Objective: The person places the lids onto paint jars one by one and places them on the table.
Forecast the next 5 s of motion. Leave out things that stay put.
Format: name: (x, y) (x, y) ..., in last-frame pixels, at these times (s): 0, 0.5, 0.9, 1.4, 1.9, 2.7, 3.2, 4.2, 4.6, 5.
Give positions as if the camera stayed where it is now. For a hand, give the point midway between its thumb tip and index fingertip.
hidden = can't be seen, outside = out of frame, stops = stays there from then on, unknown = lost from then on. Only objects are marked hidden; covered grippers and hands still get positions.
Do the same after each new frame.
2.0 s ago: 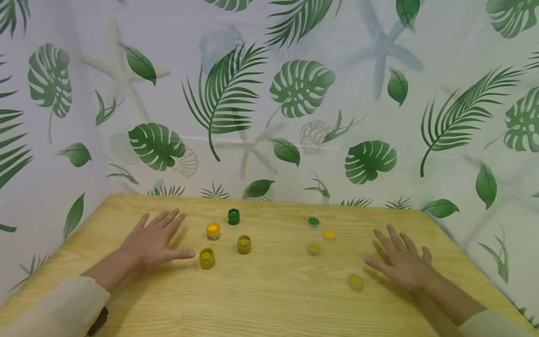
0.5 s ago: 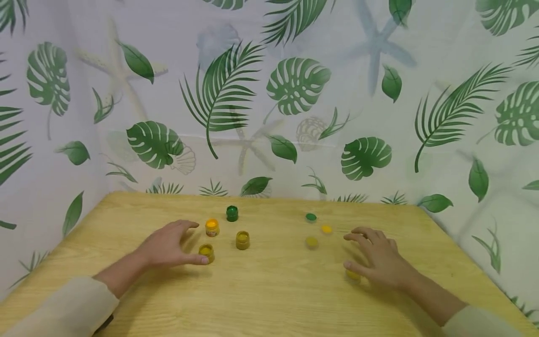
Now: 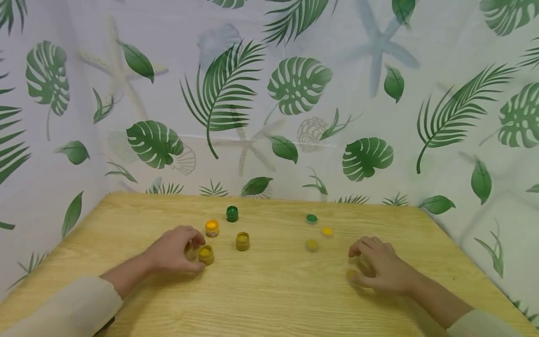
olive-yellow paint jar: (206, 255) (206, 255) (206, 255) (214, 253) (211, 260) (213, 260) (214, 259) (229, 269) (243, 275) (255, 276)
olive-yellow jar lid: (353, 275) (353, 275) (353, 275) (354, 275) (354, 274) (352, 266) (339, 263) (309, 269) (297, 271) (284, 271)
left hand: (217, 249) (218, 250) (220, 251) (225, 251) (224, 255) (225, 256) (226, 255) (239, 264) (250, 269) (262, 273)
right hand: (350, 258) (353, 267) (355, 269) (354, 268) (357, 268) (355, 260) (342, 259) (316, 265) (304, 267) (293, 267)

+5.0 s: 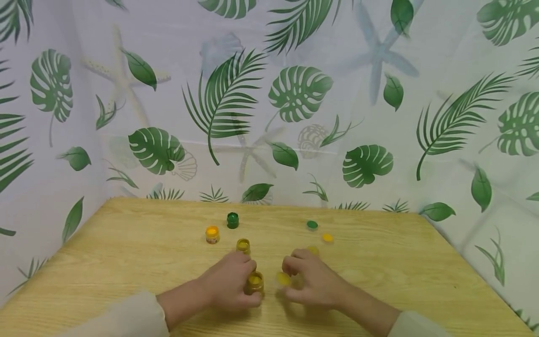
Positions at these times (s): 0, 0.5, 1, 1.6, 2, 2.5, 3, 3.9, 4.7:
olive-yellow paint jar: (255, 283) (261, 289) (261, 288) (264, 291) stops
olive-yellow jar lid: (284, 278) (279, 278) (278, 279) (271, 283) stops
left hand: (262, 279) (266, 284) (266, 283) (270, 286) (270, 286) (272, 287) (273, 287) (275, 287) (273, 283)
right hand: (293, 274) (289, 273) (288, 273) (283, 277) (280, 279) (280, 281) (276, 276) stops

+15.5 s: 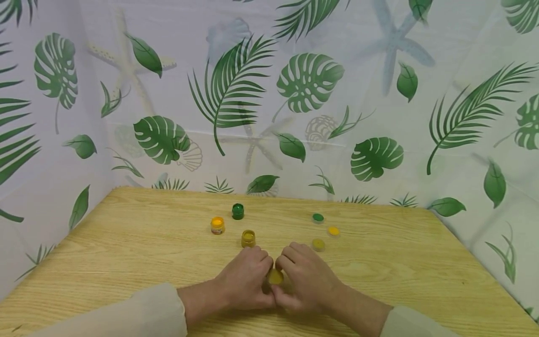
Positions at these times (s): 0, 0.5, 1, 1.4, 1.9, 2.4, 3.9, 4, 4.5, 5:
olive-yellow paint jar: (274, 281) (275, 280) (274, 282) (273, 283) (274, 284) (274, 284) (301, 280) (304, 279) (325, 269) (342, 253)
olive-yellow jar lid: (275, 276) (276, 274) (276, 278) (275, 278) (276, 280) (275, 280) (302, 274) (305, 273) (326, 263) (343, 249)
left hand: (280, 277) (279, 276) (280, 277) (280, 278) (282, 281) (284, 283) (253, 259) (251, 257) (248, 248) (251, 240)
right hand: (284, 271) (285, 270) (284, 271) (284, 272) (284, 274) (284, 275) (312, 269) (314, 268) (332, 260) (348, 246)

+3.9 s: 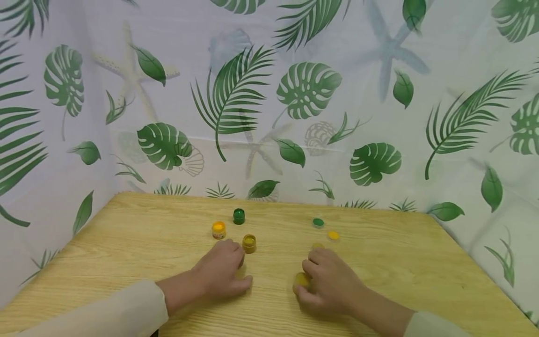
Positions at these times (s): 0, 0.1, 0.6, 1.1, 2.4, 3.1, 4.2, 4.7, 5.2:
olive-yellow paint jar: (301, 285) (304, 283) (325, 273) (342, 258) hidden (342, 254) stops
olive-yellow jar lid: (302, 279) (305, 278) (325, 268) (343, 253) hidden (343, 249) stops
olive-yellow paint jar: (249, 243) (249, 243) (249, 243) (249, 244) (250, 247) (255, 264) (269, 281) stops
olive-yellow jar lid: (318, 246) (318, 246) (318, 246) (318, 246) (313, 253) (291, 266) (275, 277) stops
left hand: (254, 264) (252, 261) (249, 252) (251, 244) (256, 243) (260, 260) (276, 278) stops
right hand: (311, 274) (314, 273) (332, 264) (347, 250) (317, 249) (298, 261) (285, 271) stops

